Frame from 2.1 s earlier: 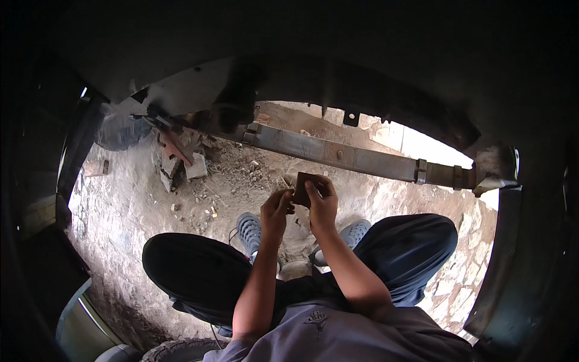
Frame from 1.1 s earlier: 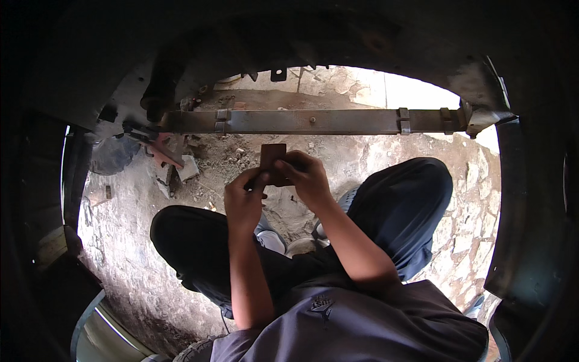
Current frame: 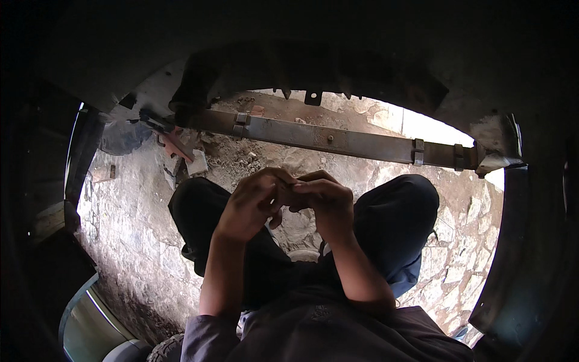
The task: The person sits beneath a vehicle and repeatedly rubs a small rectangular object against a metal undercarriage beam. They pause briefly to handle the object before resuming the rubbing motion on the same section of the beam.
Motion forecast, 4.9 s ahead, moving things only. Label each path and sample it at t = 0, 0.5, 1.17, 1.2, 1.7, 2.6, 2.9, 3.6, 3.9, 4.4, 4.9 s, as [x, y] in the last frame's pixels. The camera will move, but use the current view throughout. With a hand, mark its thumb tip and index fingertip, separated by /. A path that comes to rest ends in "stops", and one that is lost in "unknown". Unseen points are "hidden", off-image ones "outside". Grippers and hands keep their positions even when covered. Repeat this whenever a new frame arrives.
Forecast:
small brown piece of sandpaper: [289, 194] [269, 189] [332, 155] [331, 153] [307, 137] [317, 138] [292, 125] [303, 124] [315, 134] [330, 140] [312, 136]
left hand: [278, 188]/[288, 181] [269, 190]/[264, 169] [294, 168]/[293, 170] [288, 165]/[290, 168] [238, 122]/[240, 130] [244, 125]/[246, 135] [247, 123]/[248, 132] [244, 125]/[244, 124] stops
right hand: [301, 191]/[292, 188] [285, 180]/[275, 166] [321, 151]/[324, 144] [321, 146]/[324, 138] [305, 136]/[303, 133] [317, 136]/[314, 133] [288, 126]/[285, 123] [298, 127]/[296, 123] [314, 133]/[310, 129] [326, 142]/[322, 138] [310, 135]/[307, 133]

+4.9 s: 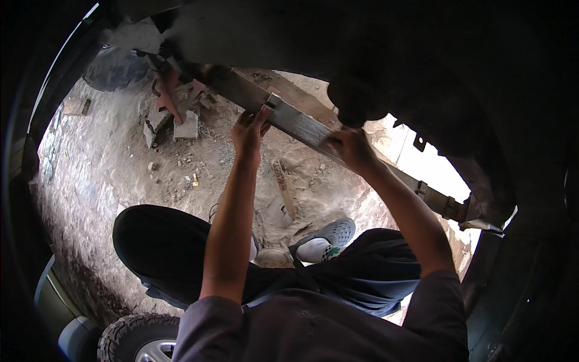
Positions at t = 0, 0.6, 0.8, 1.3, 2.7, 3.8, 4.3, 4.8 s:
small brown piece of sandpaper: [330, 143] [326, 142] [342, 153] [320, 142] [312, 137] [305, 139] [300, 130] [317, 133]
left hand: [264, 110]/[260, 107] [264, 111]/[260, 107] [265, 111]/[259, 107] [265, 110]/[259, 105] [260, 108]/[254, 120] [262, 106]/[257, 117] [262, 111]/[254, 122] [266, 109]/[253, 125]
right hand: [329, 142]/[326, 138] [323, 143]/[321, 136] [336, 154]/[334, 147] [316, 143]/[315, 137] [305, 138]/[305, 131] [301, 142]/[300, 135] [293, 132]/[294, 124] [309, 136]/[310, 129]

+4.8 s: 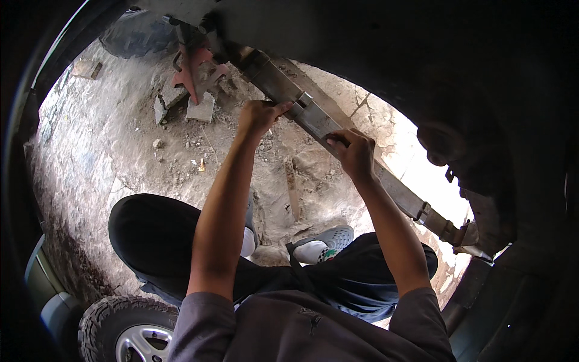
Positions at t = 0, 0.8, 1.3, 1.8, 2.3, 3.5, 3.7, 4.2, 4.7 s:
small brown piece of sandpaper: [337, 139] [308, 119] [322, 134] [333, 141] [329, 136] [311, 121] [319, 127] [317, 126] [309, 126]
left hand: [289, 106]/[272, 119] [289, 104]/[278, 111] [285, 106]/[273, 115] [284, 106]/[268, 121] [285, 104]/[269, 121] [284, 106]/[274, 115] [282, 108]/[271, 116] [282, 102]/[277, 112] [283, 101]/[280, 106]
right hand: [329, 140]/[332, 134] [303, 122]/[304, 114] [316, 135]/[318, 127] [326, 141]/[329, 134] [323, 138]/[326, 129] [304, 122]/[306, 114] [309, 128]/[312, 122] [311, 125]/[314, 118] [306, 127]/[309, 119]

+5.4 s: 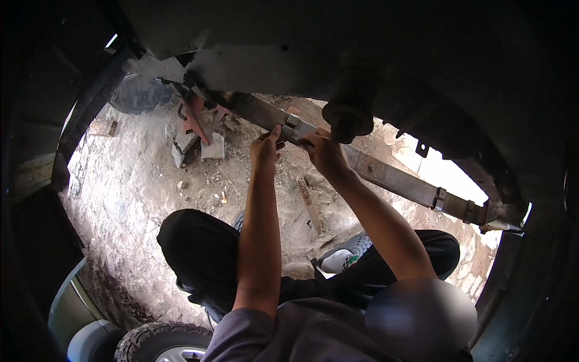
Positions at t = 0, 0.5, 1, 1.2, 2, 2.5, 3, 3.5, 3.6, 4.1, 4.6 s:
small brown piece of sandpaper: [305, 143] [303, 139] [302, 136] [319, 146] [341, 144] [330, 146] [333, 146] [322, 138] [330, 143] [319, 133] [315, 130]
left hand: [277, 126]/[279, 133] [273, 126]/[275, 133] [279, 123]/[279, 134] [285, 126]/[285, 138] [283, 122]/[267, 125] [288, 125]/[286, 125] [282, 125]/[280, 132] [282, 125]/[282, 126] [282, 124]/[284, 126] [284, 123]/[281, 127] [283, 124]/[279, 123]
right hand: [304, 146]/[302, 138] [305, 142]/[302, 137] [301, 138]/[300, 131] [318, 150]/[317, 142] [334, 146]/[337, 138] [327, 149]/[326, 143] [328, 149]/[329, 144] [319, 139]/[316, 134] [326, 146]/[324, 140] [314, 136]/[313, 129] [307, 136]/[309, 129]

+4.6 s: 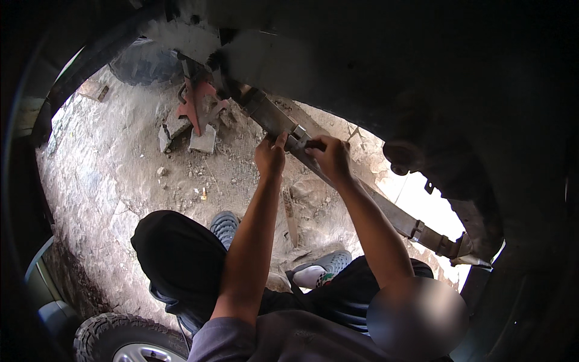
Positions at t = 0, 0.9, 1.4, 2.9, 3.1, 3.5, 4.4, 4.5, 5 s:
small brown piece of sandpaper: [315, 146] [324, 159] [318, 151] [314, 147] [313, 150] [315, 154] [311, 139] [309, 146] [319, 183]
left hand: [284, 132]/[279, 131] [284, 136]/[283, 136] [285, 133]/[284, 133] [287, 138]/[282, 141] [284, 133]/[278, 137] [286, 136]/[281, 141] [288, 134]/[282, 139] [287, 134]/[281, 139] [289, 137]/[278, 147]
right hand: [306, 150]/[309, 143] [316, 162]/[320, 155] [311, 156]/[316, 149] [306, 151]/[313, 146] [304, 155]/[310, 148] [306, 157]/[313, 149] [304, 144]/[311, 138] [302, 146]/[309, 141] [312, 183]/[318, 178]

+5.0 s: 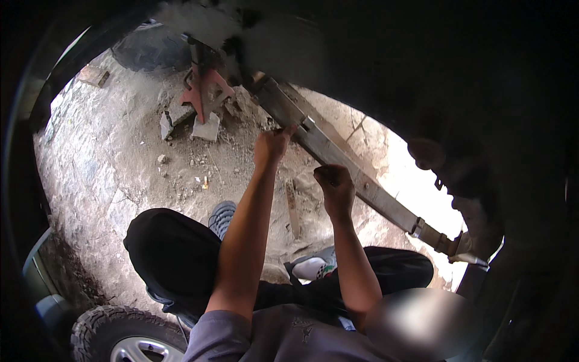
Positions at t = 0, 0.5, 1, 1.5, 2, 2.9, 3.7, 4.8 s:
small brown piece of sandpaper: [323, 175] [312, 215] [350, 181] [326, 154] [325, 154] [334, 159] [336, 163] [322, 146]
left hand: [293, 128]/[281, 137] [292, 128]/[283, 139] [297, 135]/[286, 135] [301, 137]/[291, 136] [299, 136]/[290, 135] [298, 133]/[290, 130] [292, 127]/[281, 128] [293, 125]/[284, 125]
right hand: [316, 174]/[323, 170] [301, 220]/[304, 213] [340, 181]/[345, 176] [319, 157]/[324, 151] [318, 156]/[320, 150] [329, 165]/[331, 158] [329, 166]/[332, 160] [311, 150]/[318, 144]

